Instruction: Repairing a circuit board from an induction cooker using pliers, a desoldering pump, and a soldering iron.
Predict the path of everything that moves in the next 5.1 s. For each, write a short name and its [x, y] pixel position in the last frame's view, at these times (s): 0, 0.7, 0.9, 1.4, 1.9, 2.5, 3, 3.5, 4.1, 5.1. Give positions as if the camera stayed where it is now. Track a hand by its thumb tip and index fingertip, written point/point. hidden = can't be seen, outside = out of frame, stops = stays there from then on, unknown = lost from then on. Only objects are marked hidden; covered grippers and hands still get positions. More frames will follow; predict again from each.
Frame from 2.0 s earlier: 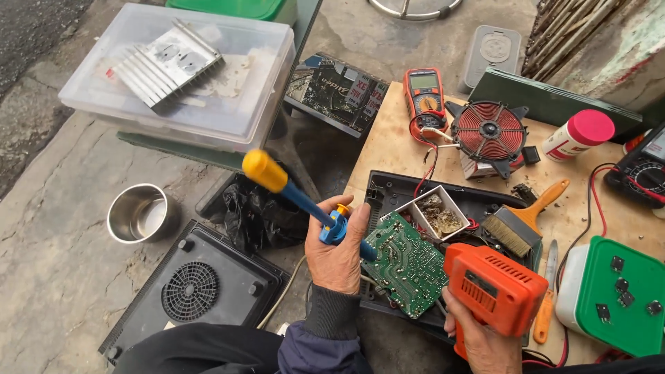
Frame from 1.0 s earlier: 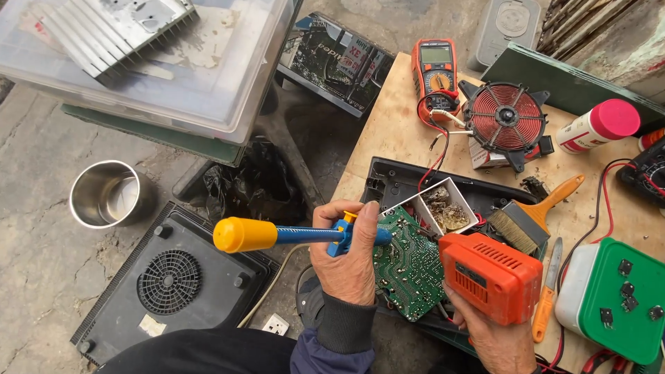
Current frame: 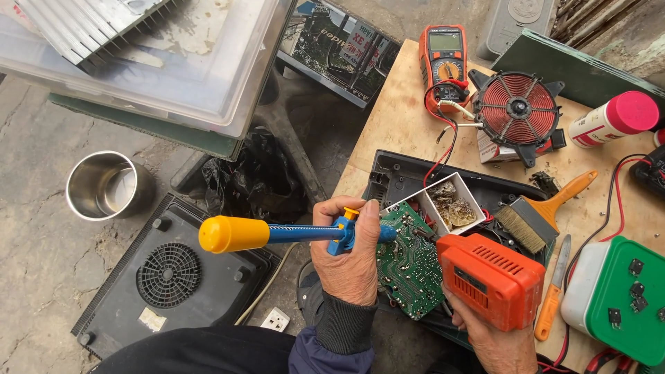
blue and yellow desoldering pump: [335, 234] [328, 232] [325, 230] [305, 223] [300, 212] [310, 199] [314, 190] [318, 187] [325, 189] [439, 363]
orange soldering gun: [489, 280] [474, 288] [476, 287] [476, 284] [479, 285] [478, 285] [480, 286] [480, 287] [479, 287] [655, 292]
left hand: [374, 206]/[361, 207] [368, 203]/[351, 202] [365, 201]/[347, 201] [338, 194]/[318, 192] [323, 184]/[309, 183] [335, 169]/[321, 168] [338, 160]/[328, 161] [343, 156]/[332, 156] [351, 158]/[342, 174] outside/[444, 347]
right hand: [446, 294]/[468, 260] [447, 300]/[469, 264] [445, 300]/[470, 262] [449, 303]/[474, 264] [446, 301]/[471, 262] [447, 302]/[469, 262] [445, 302]/[465, 263] [443, 303]/[462, 262] [443, 304]/[461, 263] [580, 293]/[571, 264]

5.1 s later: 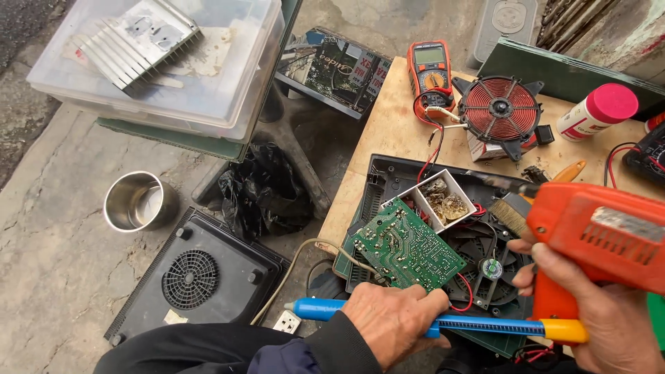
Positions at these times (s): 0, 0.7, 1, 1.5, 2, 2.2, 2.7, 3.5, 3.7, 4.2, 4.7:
blue and yellow desoldering pump: [426, 322] [428, 319] [414, 314] [350, 232] [361, 230] [360, 229] [362, 229] [360, 229] [360, 230] [356, 231] [397, 299]
orange soldering gun: [601, 239] [526, 248] [496, 255] [531, 254] [493, 264] [483, 260] [479, 256] [477, 257] [492, 260] [501, 259] [615, 223]
left hand: [448, 339]/[430, 307] [470, 343]/[450, 288] [463, 337]/[437, 290] [375, 236]/[356, 235] [385, 228]/[363, 223] [385, 227]/[363, 222] [385, 228]/[363, 223] [385, 228]/[363, 224] [386, 229]/[363, 224] [382, 227]/[360, 223] [413, 306]/[398, 280]
right hand: [538, 246]/[535, 226] [459, 258]/[453, 245] [440, 269]/[444, 239] [472, 266]/[482, 268] [451, 285]/[464, 253] [449, 280]/[465, 255] [444, 278]/[457, 258] [446, 277]/[459, 256] [449, 279]/[467, 244] [455, 278]/[474, 238] [559, 227]/[553, 226]

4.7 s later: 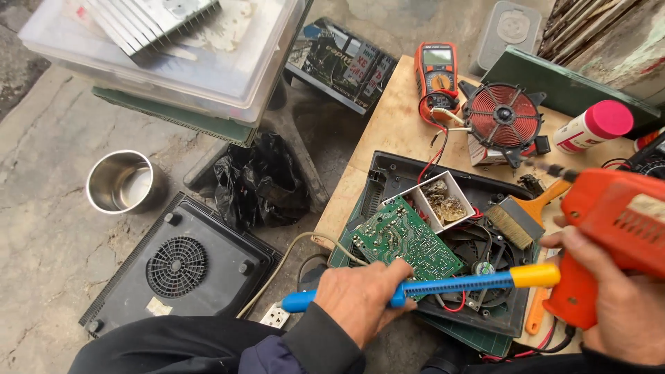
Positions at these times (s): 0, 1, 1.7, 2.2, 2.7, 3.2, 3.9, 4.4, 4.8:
blue and yellow desoldering pump: [399, 293] [295, 192] [304, 191] [303, 192] [309, 191] [315, 192] stops
orange soldering gun: [618, 229] [490, 262] [491, 264] [484, 264] [483, 261] [482, 262] [460, 277] [477, 263] [461, 276]
left hand: [414, 301]/[401, 274] [320, 159]/[316, 169] [341, 167]/[327, 169] [328, 163]/[321, 170] [333, 163]/[326, 169] [340, 166]/[332, 172] [342, 166]/[334, 172] stops
right hand: [563, 230]/[556, 229] [454, 282]/[467, 261] [453, 278]/[458, 288] [450, 282]/[473, 248] [449, 277]/[473, 242] [447, 277]/[465, 243] [445, 296]/[455, 272] [445, 279]/[464, 243] [460, 290]/[469, 257]

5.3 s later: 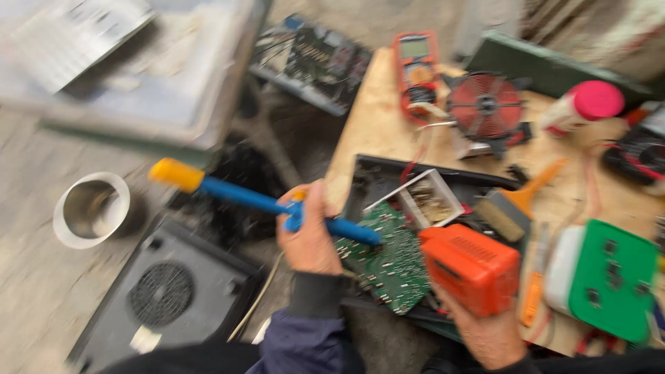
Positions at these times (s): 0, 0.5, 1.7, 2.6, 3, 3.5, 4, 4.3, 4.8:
blue and yellow desoldering pump: [293, 213] [311, 216] [244, 249] [282, 221] stops
orange soldering gun: [470, 268] outside [502, 237] [469, 261] [465, 260] [454, 267] [469, 258] [455, 265] [454, 270]
left hand: [315, 185]/[310, 190] [336, 178]/[327, 193] [266, 208]/[263, 218] [300, 189]/[298, 193] [299, 189]/[298, 193] [306, 191]/[302, 195] stops
right hand: [434, 284]/[451, 247] [597, 315]/[592, 321] [469, 255]/[481, 272] [434, 284]/[459, 247] [432, 280]/[448, 253] [430, 287]/[449, 254] [431, 275]/[438, 278] [425, 284]/[440, 248] [431, 294]/[448, 264]

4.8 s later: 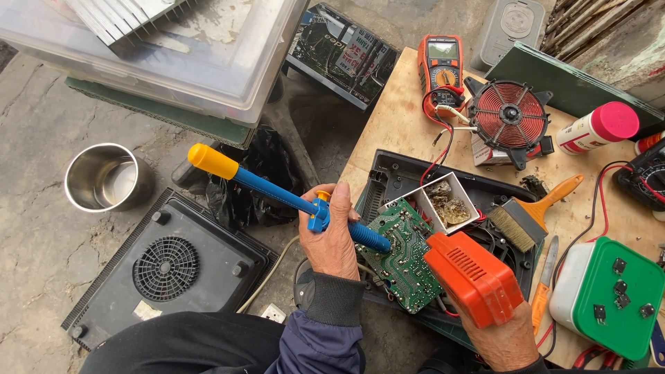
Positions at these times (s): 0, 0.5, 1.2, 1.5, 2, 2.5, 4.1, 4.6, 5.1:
blue and yellow desoldering pump: [317, 212] [317, 213] [316, 213] [316, 215] [316, 215] [316, 214] [330, 181] [325, 180] [320, 179]
orange soldering gun: [474, 278] [492, 272] [490, 273] [488, 274] [484, 279] [484, 276] hidden hidden [480, 285]
left hand: [342, 186]/[336, 189] [341, 187]/[335, 188] [340, 187]/[334, 189] [340, 188]/[334, 190] [340, 188]/[335, 190] [340, 188]/[334, 190] [361, 149]/[345, 150] [351, 147]/[337, 150] [346, 147]/[334, 150]
right hand: [448, 300]/[468, 271] [453, 287]/[480, 247] [455, 291]/[483, 250] [454, 291]/[479, 251] [451, 307]/[468, 274] [449, 298]/[473, 270] unknown

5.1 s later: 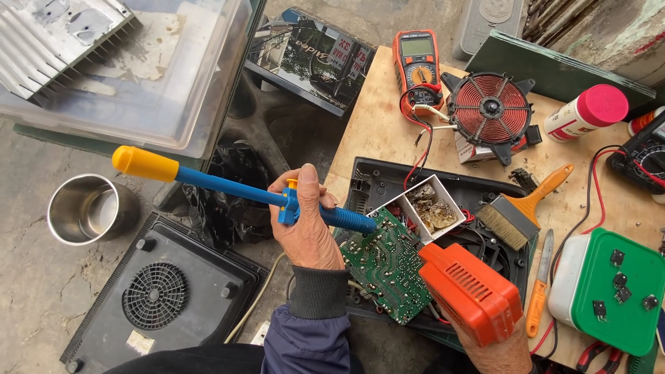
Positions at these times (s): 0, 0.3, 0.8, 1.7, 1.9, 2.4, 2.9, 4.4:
orange soldering gun: [471, 291] [466, 291] [496, 285] [492, 249] [498, 256] [488, 275] [484, 283] [473, 290]
left hand: [310, 168]/[301, 170] [304, 171]/[301, 172] [302, 172]/[300, 174] [301, 175]/[298, 177] [297, 174]/[295, 177] stops
right hand: [437, 357]/[443, 333] [437, 298]/[444, 268] [449, 293]/[485, 245] [451, 261]/[457, 269] [454, 264]/[463, 258] [446, 290]/[458, 265] [441, 298]/[452, 262] [438, 302]/[449, 267]

